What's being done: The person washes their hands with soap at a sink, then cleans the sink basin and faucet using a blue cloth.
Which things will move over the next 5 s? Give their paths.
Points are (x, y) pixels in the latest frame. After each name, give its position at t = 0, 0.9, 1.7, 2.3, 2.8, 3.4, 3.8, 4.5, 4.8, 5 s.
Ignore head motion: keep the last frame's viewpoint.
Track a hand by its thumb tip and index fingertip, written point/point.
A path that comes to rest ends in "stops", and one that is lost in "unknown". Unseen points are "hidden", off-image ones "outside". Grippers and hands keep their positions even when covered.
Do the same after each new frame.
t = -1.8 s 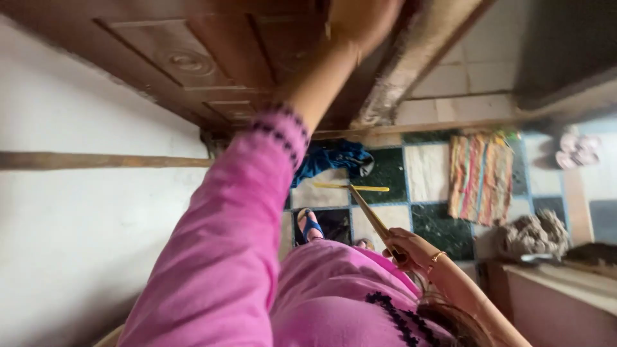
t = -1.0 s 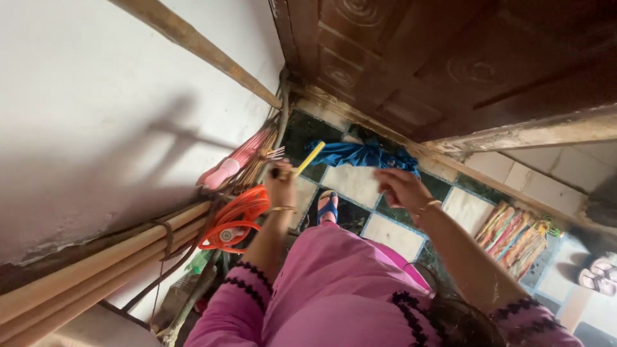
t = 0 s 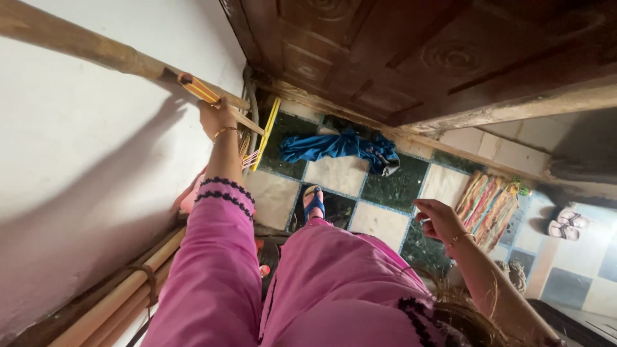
floor squeegee with yellow blade and wooden handle: (231, 113) outside stops
left hand: (225, 100)/(215, 105) (306, 151)/(294, 145) (281, 230)/(275, 221) (139, 294)/(129, 284) (121, 281)/(115, 271) (31, 255)/outside (28, 217)/outside (38, 266)/(15, 269) (124, 251)/(131, 215) (91, 268)/(101, 232)
right hand: (421, 206)/(415, 204) (497, 160)/(463, 129) outside (70, 167)/(36, 150) (99, 146)/(58, 122) (91, 169)/(86, 153) (109, 207)/(112, 218) (108, 205)/(106, 220) (101, 277)/(82, 260) (96, 305)/(73, 291)

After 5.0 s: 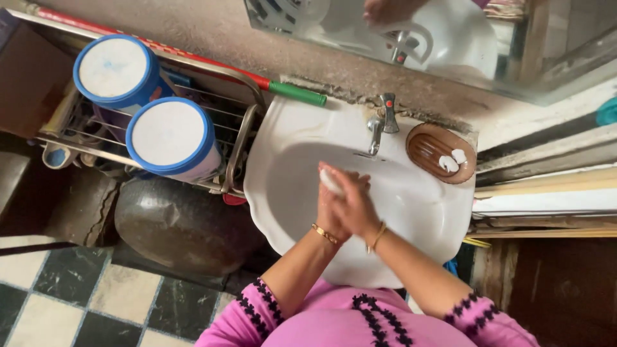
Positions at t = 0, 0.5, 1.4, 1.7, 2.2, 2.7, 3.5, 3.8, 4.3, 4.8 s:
white soap bar: (332, 182) (322, 214) (347, 177) (348, 186) (350, 204) (315, 201) (425, 170) stops
left hand: (319, 167)/(350, 171) (308, 170)/(354, 171) (331, 183)/(348, 182) (333, 180)/(358, 193) (357, 200)/(358, 193) (322, 172)/(321, 186) (338, 179)/(332, 193) (350, 176)/(378, 188) (354, 182)/(357, 191) (385, 221)/(376, 212)
right hand: (325, 197)/(323, 172) (321, 221)/(317, 193) (348, 191)/(338, 179) (353, 189)/(352, 195) (399, 175)/(381, 172) (381, 201)/(399, 205) (449, 154)/(451, 152) (341, 197)/(341, 195) (325, 219)/(326, 208) (354, 184)/(348, 198)

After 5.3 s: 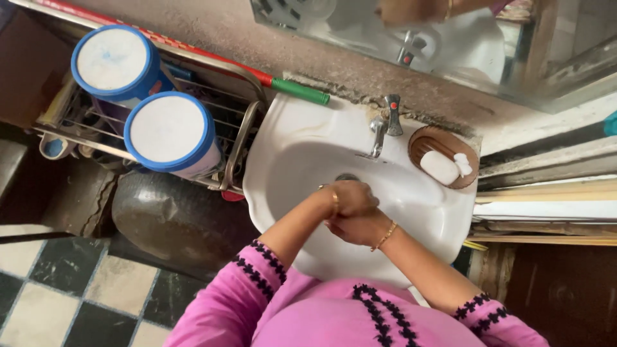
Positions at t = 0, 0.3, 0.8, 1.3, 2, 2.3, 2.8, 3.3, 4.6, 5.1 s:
left hand: (368, 210)/(365, 209) (364, 197)/(371, 200) (392, 202)/(376, 202) (364, 178)/(381, 173) (380, 229)/(383, 229) (383, 209)/(380, 202) (373, 167)/(360, 181) (379, 180)/(382, 178) (362, 165)/(360, 168) (344, 168)/(332, 168)
right hand: (327, 227)/(323, 220) (332, 211)/(326, 199) (374, 168)/(364, 180) (374, 160)/(366, 175) (329, 204)/(337, 223) (368, 174)/(359, 186) (384, 126)/(403, 105) (402, 137)/(405, 110) (364, 178)/(357, 179) (355, 180)/(338, 180)

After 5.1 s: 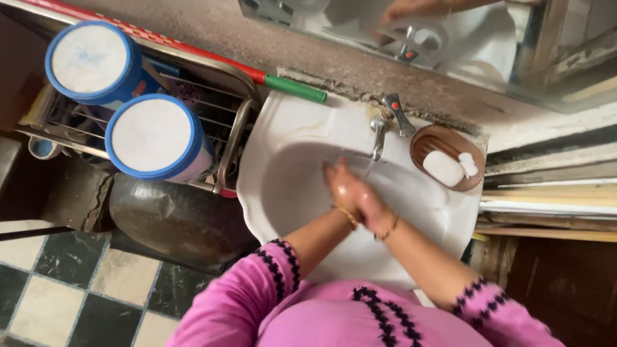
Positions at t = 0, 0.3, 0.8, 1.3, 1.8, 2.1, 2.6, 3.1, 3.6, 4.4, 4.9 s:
metal faucet lever with red dot: (399, 114) (399, 114) (399, 114) (399, 114) (399, 114) (399, 114) (399, 114) (399, 114) (383, 109) stops
left hand: (339, 162)/(326, 163) (356, 162)/(356, 163) (322, 162)/(337, 164) (376, 180)/(376, 172) (361, 166)/(367, 164) (337, 169)/(365, 171) (363, 169)/(368, 172) (361, 169)/(362, 182) (362, 196)/(359, 193) (325, 190)/(328, 185) (328, 227)/(333, 195)
right hand: (350, 176)/(333, 175) (360, 170)/(344, 176) (320, 167)/(321, 177) (382, 173)/(365, 168) (359, 167)/(352, 167) (345, 158)/(343, 175) (369, 157)/(360, 174) (365, 189)/(376, 197) (398, 145)/(389, 114) (390, 203)/(393, 202) (415, 188)/(421, 168)

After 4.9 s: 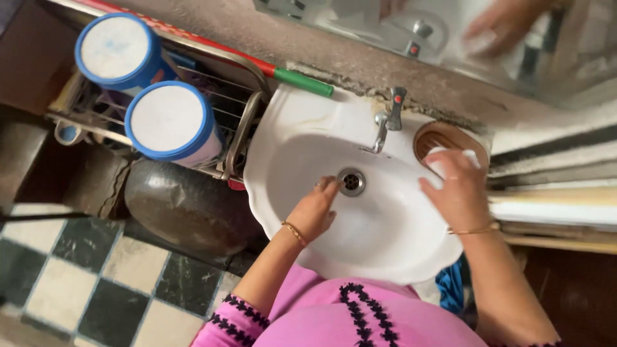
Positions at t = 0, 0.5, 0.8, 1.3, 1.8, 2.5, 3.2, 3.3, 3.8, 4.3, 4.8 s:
white soap bar: (437, 159) (426, 172) (311, 223) (75, 192) (101, 86) (110, 92) stops
brown oval soap dish: (448, 149) (430, 161) (303, 220) (69, 185) (98, 85) (99, 93) stops
white and blue plastic tub: (179, 132) (179, 132) (179, 132) (179, 132) (170, 133) (287, 158) (311, 223) (322, 212) (318, 197) (327, 199) (266, 177)
round white lid with blue rim: (169, 120) (169, 120) (169, 120) (169, 120) (160, 115) (328, 153) (350, 176) (352, 166) (333, 154) (334, 156) (253, 137)
small white plastic scoop: hidden hidden hidden hidden hidden hidden (323, 215) (323, 215) (347, 200) (361, 158) (375, 116)
left hand: (332, 215)/(340, 184) (323, 204)/(323, 189) (288, 250)/(271, 180) (5, 185)/(44, 189) (55, 88)/(70, 106) (216, 161)/(215, 124) (280, 152)/(327, 165) (281, 156)/(326, 163) (279, 163)/(314, 157) (287, 172)/(314, 160) (201, 178)/(244, 161)
right hand: (421, 181)/(428, 161) (421, 196)/(448, 133) (332, 249)/(293, 187) (156, 182)/(146, 88) (131, 165)/(121, 79) (321, 127)/(320, 119) (365, 175)/(355, 162) (387, 171)/(393, 169) (357, 209)/(359, 204) (357, 221)/(354, 211) (404, 116)/(399, 109)

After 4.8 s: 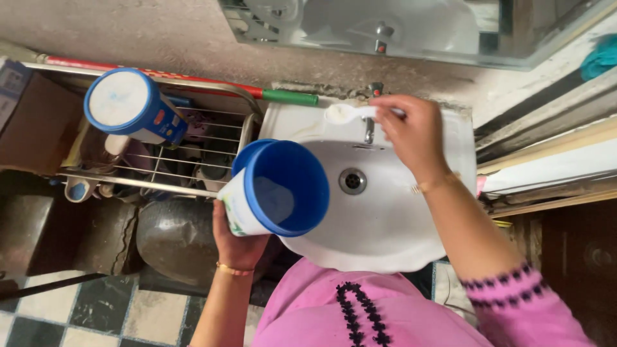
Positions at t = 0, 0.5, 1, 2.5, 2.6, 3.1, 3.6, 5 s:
white and blue plastic tub: (272, 191) (249, 183) (310, 189) (288, 242) (285, 254) (220, 217) (166, 159) (192, 109)
round white lid with blue rim: (253, 156) (218, 153) (298, 151) (317, 178) (306, 179) (208, 217) (197, 134) (180, 99)
small white plastic scoop: (355, 114) (339, 184) hidden (309, 226) (309, 226) hidden hidden hidden
left hand: (214, 200)/(248, 179) (189, 199)/(223, 173) (265, 183)/(281, 160) (284, 205)/(319, 195) (277, 206)/(313, 196) (185, 198)/(223, 189) (134, 198)/(131, 165) (272, 162)/(237, 144)
right hand: (380, 109)/(374, 104) (357, 175)/(352, 168) (355, 191)/(353, 187) (357, 201)/(307, 179) (335, 197)/(298, 149) (242, 278)/(157, 221) (174, 137)/(180, 93) (615, 65)/(585, 76)

